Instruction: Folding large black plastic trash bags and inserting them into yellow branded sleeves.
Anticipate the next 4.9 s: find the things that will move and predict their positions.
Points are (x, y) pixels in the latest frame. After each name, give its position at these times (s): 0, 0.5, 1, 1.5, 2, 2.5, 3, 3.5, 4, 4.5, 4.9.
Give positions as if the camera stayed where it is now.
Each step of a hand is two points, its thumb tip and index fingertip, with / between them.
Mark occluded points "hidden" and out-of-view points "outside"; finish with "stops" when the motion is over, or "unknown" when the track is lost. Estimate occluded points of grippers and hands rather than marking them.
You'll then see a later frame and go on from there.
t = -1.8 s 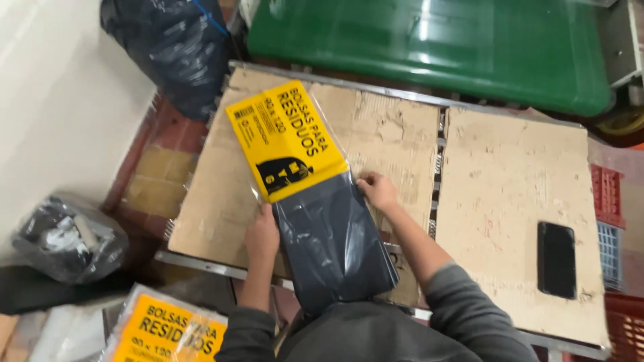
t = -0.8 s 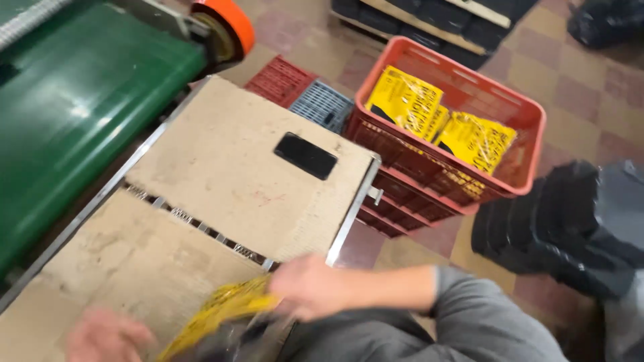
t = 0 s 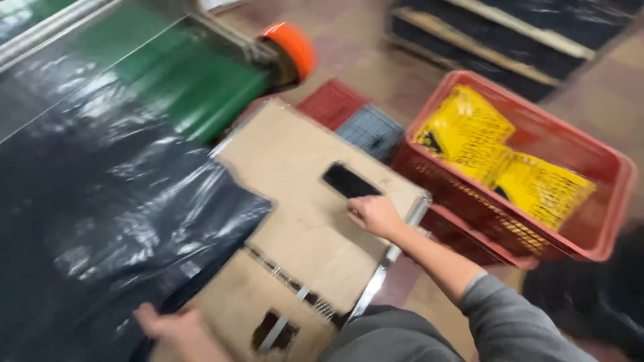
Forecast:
black trash bag bundle: (106, 216) (114, 326) (147, 337) (195, 250) (243, 299) (199, 285) (208, 260) (222, 290) (195, 301) (193, 347) (207, 338)
left hand: (135, 310)/(140, 288) outside outside outside outside (149, 318)/(116, 311) (129, 270)/(143, 262) (48, 353)/(79, 340) (37, 353)/(35, 350) outside outside/(152, 357)
right hand: (352, 214)/(358, 210) (293, 260)/(286, 256) (341, 216)/(350, 221) (333, 233)/(343, 227) (387, 256)/(391, 244) (226, 232)/(218, 216) (231, 146)/(233, 144) (276, 165)/(268, 164) (239, 158)/(237, 152) (317, 278)/(299, 262) (260, 298)/(247, 267)

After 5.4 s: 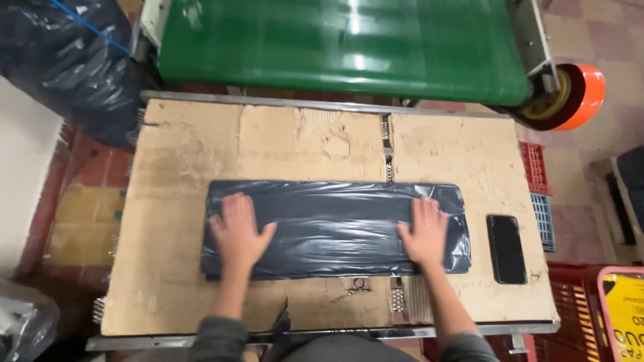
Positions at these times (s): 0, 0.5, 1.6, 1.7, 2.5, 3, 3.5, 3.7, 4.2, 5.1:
black trash bag bundle: (335, 229) (348, 254) (395, 260) (389, 280) (354, 241) (356, 241) (369, 266) (402, 273) (408, 304) (373, 301)
yellow printed sleeve: outside outside outside outside outside outside outside (221, 247) (250, 226) (227, 220)
left hand: (273, 226)/(244, 197) (279, 315)/(276, 310) (381, 223)/(365, 212) (391, 241)/(381, 234) outside outside (206, 301)/(200, 290) (310, 233)/(312, 228) (301, 271)/(299, 261) (271, 267)/(273, 264)
right hand: (399, 223)/(419, 198) (324, 315)/(328, 273) (444, 278)/(449, 265) (442, 276)/(474, 241) (388, 239)/(389, 233) (395, 241)/(394, 234) (412, 271)/(409, 258) (452, 280)/(448, 265) (464, 308)/(456, 295) (422, 289)/(413, 276)

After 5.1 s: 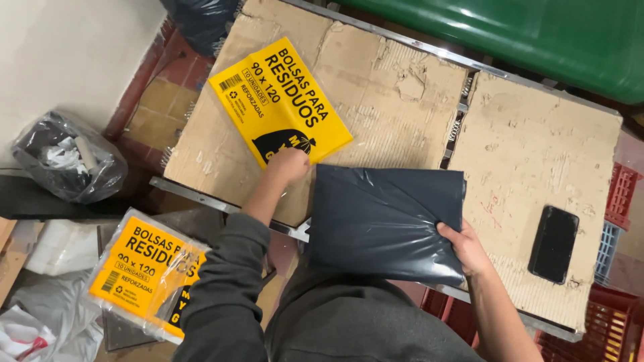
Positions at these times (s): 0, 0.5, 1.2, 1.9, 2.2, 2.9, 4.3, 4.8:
black trash bag bundle: (387, 223) (394, 220) (366, 188) (350, 216) (349, 182) (298, 185) (312, 204) hidden
yellow printed sleeve: (280, 108) (275, 108) (254, 101) (252, 88) (242, 93) (245, 89) (278, 137) (450, 255)
left hand: (305, 167)/(306, 166) (315, 166)/(303, 169) (272, 182)/(267, 180) (260, 166)/(253, 174) (262, 175)/(258, 178) (226, 164)/(223, 169) (262, 210)/(259, 209) unknown
right hand: (439, 225)/(434, 213) (445, 219)/(440, 205) (412, 199)/(414, 191) (397, 206)/(392, 200) (395, 183)/(392, 179) (258, 196)/(250, 172) (354, 173)/(355, 171) (414, 263)/(433, 206)

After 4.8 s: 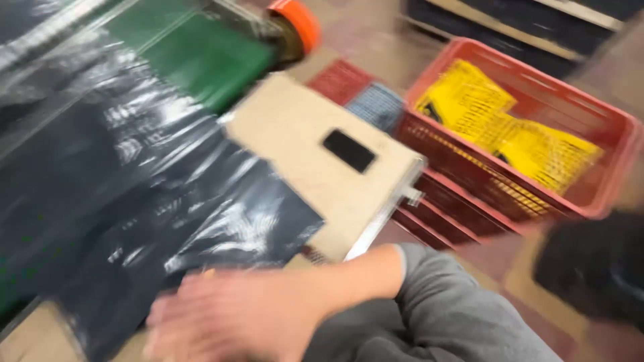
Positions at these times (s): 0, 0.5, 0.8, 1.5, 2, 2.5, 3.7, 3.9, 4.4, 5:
yellow printed sleeve: (318, 280) (505, 157) (526, 166) hidden hidden hidden hidden hidden hidden hidden
black trash bag bundle: (141, 191) (141, 191) (141, 191) (138, 226) (171, 249) (207, 281) (205, 245) (205, 236) (206, 227) (246, 263)
right hand: outside/(193, 339) (552, 195)/(551, 176) (495, 181)/(506, 182) (249, 220)/(243, 211) (256, 192)/(245, 192) (375, 222)/(362, 235) (245, 257)/(228, 240) (225, 173)/(217, 160) (247, 134)/(240, 126) (245, 150)/(236, 146)

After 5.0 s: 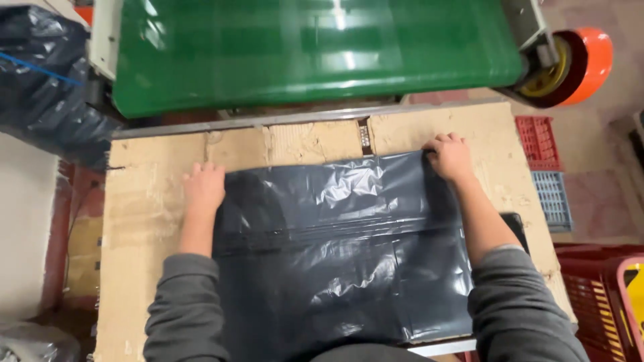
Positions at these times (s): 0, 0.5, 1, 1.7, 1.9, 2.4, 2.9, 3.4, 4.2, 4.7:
black trash bag bundle: (337, 251) (327, 271) (326, 278) (322, 283) (355, 295) (369, 272) (346, 272) (327, 272) (355, 306) (364, 326)
yellow printed sleeve: hidden hidden hidden hidden hidden hidden outside outside outside (170, 299)
left hand: (213, 175)/(217, 163) (205, 314)/(205, 305) (342, 271)/(333, 241) outside/(263, 361) (312, 263)/(316, 284) (316, 257)/(301, 259) outside outside outside (252, 291)/(251, 284)
right hand: (430, 159)/(425, 147) (464, 266)/(462, 258) (323, 263)/(332, 232) (304, 359)/(297, 327) (362, 321)/(351, 318) (377, 353)/(381, 358) unknown

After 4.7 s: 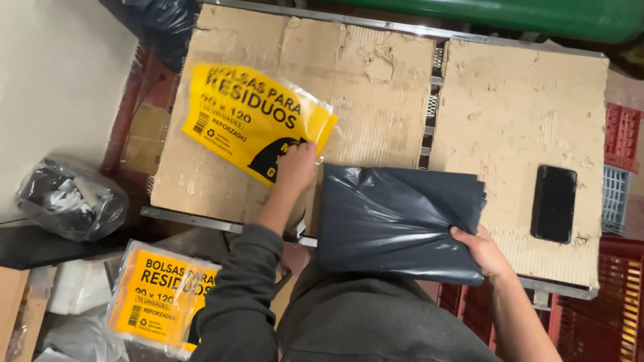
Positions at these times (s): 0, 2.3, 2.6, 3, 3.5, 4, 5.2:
yellow printed sleeve: (257, 123) outside outside outside outside hidden hidden
black trash bag bundle: hidden hidden (365, 99) (379, 107) (381, 103) (375, 102) (380, 119)
right hand: (453, 229)/(449, 224) outside (569, 234)/(616, 236) (549, 184)/(604, 174) (546, 189)/(599, 172) (533, 197)/(592, 182) (620, 237)/(607, 225)

